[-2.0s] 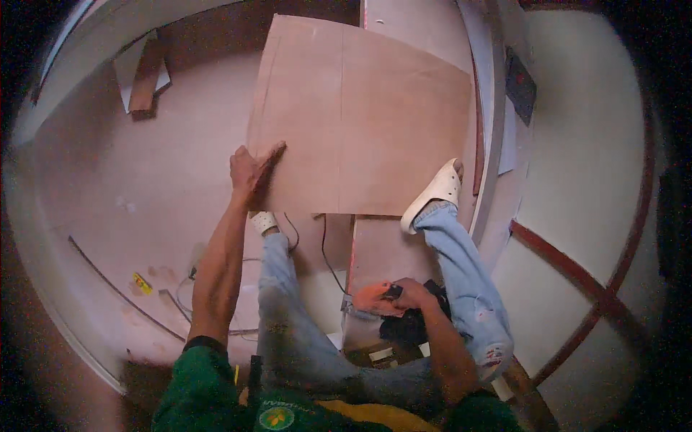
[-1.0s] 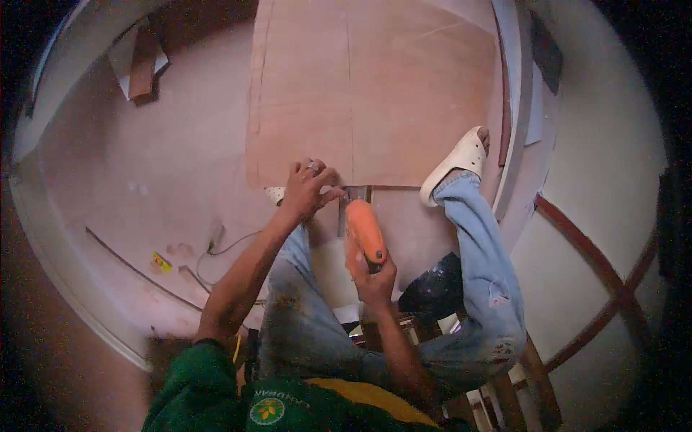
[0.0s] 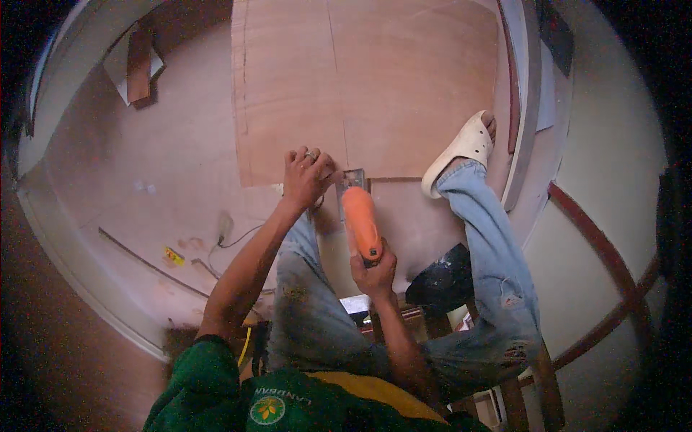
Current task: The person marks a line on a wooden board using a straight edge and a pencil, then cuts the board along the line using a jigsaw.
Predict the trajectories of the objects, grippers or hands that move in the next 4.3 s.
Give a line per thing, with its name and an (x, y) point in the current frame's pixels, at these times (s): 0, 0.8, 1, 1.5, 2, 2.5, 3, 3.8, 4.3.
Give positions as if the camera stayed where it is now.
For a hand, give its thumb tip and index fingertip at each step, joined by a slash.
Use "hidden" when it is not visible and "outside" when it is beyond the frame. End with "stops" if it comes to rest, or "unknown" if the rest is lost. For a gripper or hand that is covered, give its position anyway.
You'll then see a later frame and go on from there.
left hand: (339, 171)/(327, 162) (339, 173)/(320, 150) (340, 172)/(315, 129) (335, 176)/(313, 133) (337, 175)/(314, 135) unknown

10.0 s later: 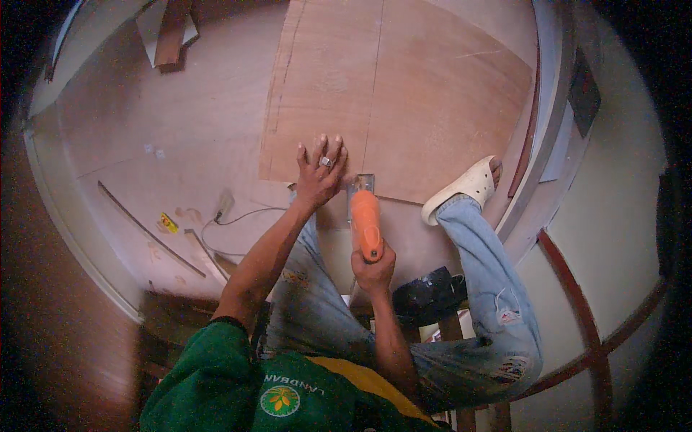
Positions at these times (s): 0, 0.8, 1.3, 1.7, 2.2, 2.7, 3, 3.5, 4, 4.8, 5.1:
left hand: (350, 171)/(343, 147) (350, 171)/(343, 147) (351, 169)/(343, 147) (350, 168)/(343, 147) (349, 169)/(343, 148) (348, 167)/(343, 140) (355, 169)/(351, 115) (353, 166)/(351, 119) unknown

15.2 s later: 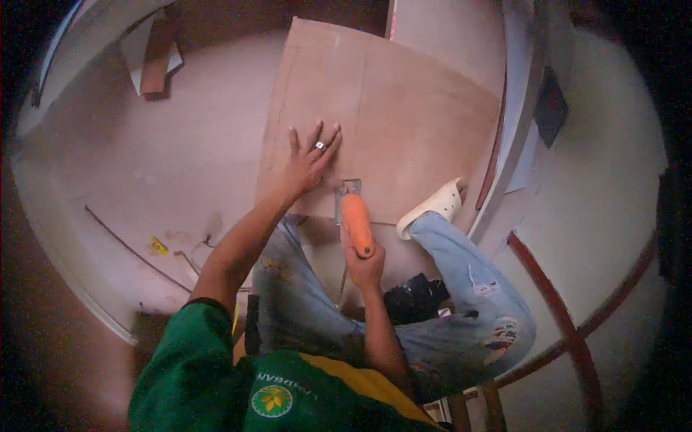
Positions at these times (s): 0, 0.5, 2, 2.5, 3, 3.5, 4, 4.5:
large plywood board: (375, 127) (382, 145) (379, 142) stops
left hand: (339, 169)/(340, 130) (341, 178)/(350, 152) stops

